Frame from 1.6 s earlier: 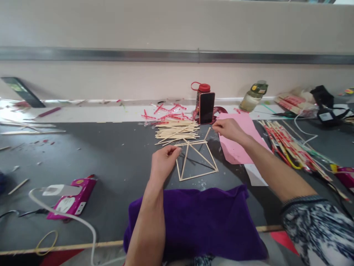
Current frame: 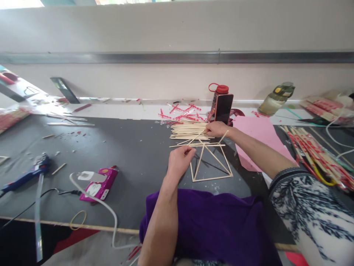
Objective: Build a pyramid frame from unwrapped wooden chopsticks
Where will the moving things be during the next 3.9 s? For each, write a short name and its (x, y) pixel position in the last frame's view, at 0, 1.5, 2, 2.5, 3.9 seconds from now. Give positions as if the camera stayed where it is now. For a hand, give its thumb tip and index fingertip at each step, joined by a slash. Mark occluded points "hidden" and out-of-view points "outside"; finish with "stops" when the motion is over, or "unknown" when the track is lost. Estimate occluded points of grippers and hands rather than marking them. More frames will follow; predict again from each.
small bunch of wooden chopsticks: (198, 133) (239, 177) (285, 196) (299, 193) hidden
right hand: (208, 134)/(208, 135) (250, 206)/(245, 204) (272, 215)/(267, 211) (281, 216)/(275, 213) (230, 141)/(226, 140)

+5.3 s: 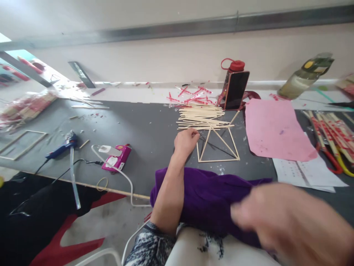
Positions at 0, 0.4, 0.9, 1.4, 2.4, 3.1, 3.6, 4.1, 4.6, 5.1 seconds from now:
wooden chopstick pyramid frame: (217, 142) (216, 142) (218, 143) (221, 145) (220, 145) (222, 144) (223, 144) stops
left hand: (196, 135)/(198, 135) (199, 142)/(195, 143) (198, 143)/(196, 144) (199, 139)/(198, 139) (192, 124)/(191, 119) (208, 134)/(204, 128) (217, 137)/(215, 135) (221, 142)/(218, 140) (222, 142)/(224, 140) (225, 142)/(226, 141)

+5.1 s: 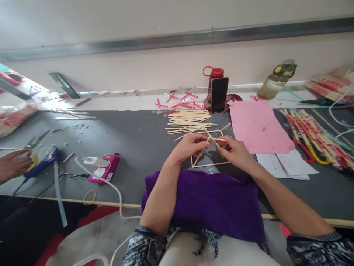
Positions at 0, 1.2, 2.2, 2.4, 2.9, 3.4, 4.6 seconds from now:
left hand: (210, 144)/(212, 143) (209, 144)/(210, 147) (208, 141)/(207, 134) (208, 141)/(211, 135) (208, 136)/(210, 135) (207, 133)/(212, 131) (212, 132)/(215, 128)
right hand: (218, 149)/(215, 142) (216, 147)/(214, 145) (214, 145)/(210, 133) (215, 145)/(210, 132) (215, 144)/(210, 130) (218, 144)/(214, 130) (220, 144)/(216, 131)

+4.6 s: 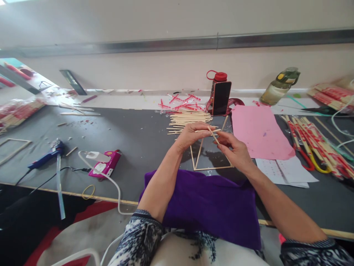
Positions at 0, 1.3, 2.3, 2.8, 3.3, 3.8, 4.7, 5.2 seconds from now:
right hand: (219, 146)/(216, 133) (221, 147)/(218, 134) (225, 145)/(224, 132) (232, 143)/(231, 133) (227, 149)/(224, 148) (229, 146)/(225, 145) (201, 149)/(201, 152) (202, 153)/(199, 154)

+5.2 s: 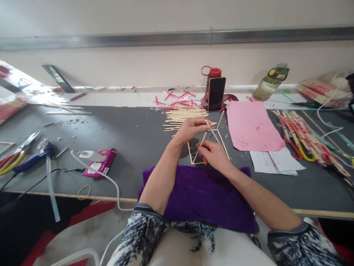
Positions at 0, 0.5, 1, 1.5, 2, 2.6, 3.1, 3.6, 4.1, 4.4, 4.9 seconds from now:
wooden chopstick pyramid frame: (208, 145) (208, 144) (208, 144) (207, 139) (206, 139) (205, 140) (205, 141) (205, 142) (205, 141) (203, 139) (202, 137)
left hand: (211, 128)/(213, 128) (211, 129)/(213, 129) (211, 128)/(213, 128) (206, 120)/(207, 121) (208, 121)/(209, 122) (208, 122)/(209, 121) (210, 123)/(212, 124) (210, 125)/(211, 125) (209, 123)/(211, 123) (206, 119)/(208, 118) (206, 119)/(207, 119)
right hand: (199, 148)/(196, 149) (199, 149)/(196, 150) (198, 151)/(195, 150) (204, 147)/(201, 142) (204, 148)/(201, 145) (208, 146)/(204, 146) (222, 133)/(219, 130) (216, 135)/(212, 134) (220, 134)/(219, 126) (219, 136)/(216, 131) (213, 140)/(210, 140)

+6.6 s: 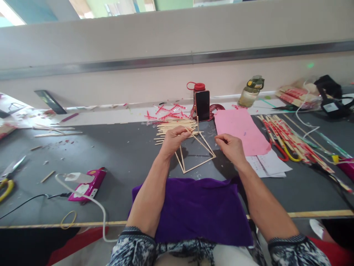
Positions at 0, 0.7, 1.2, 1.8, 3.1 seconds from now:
right hand: (218, 140)/(214, 139) (216, 142)/(213, 141) (215, 143)/(211, 143) (215, 144)/(210, 144) (183, 158)/(184, 160)

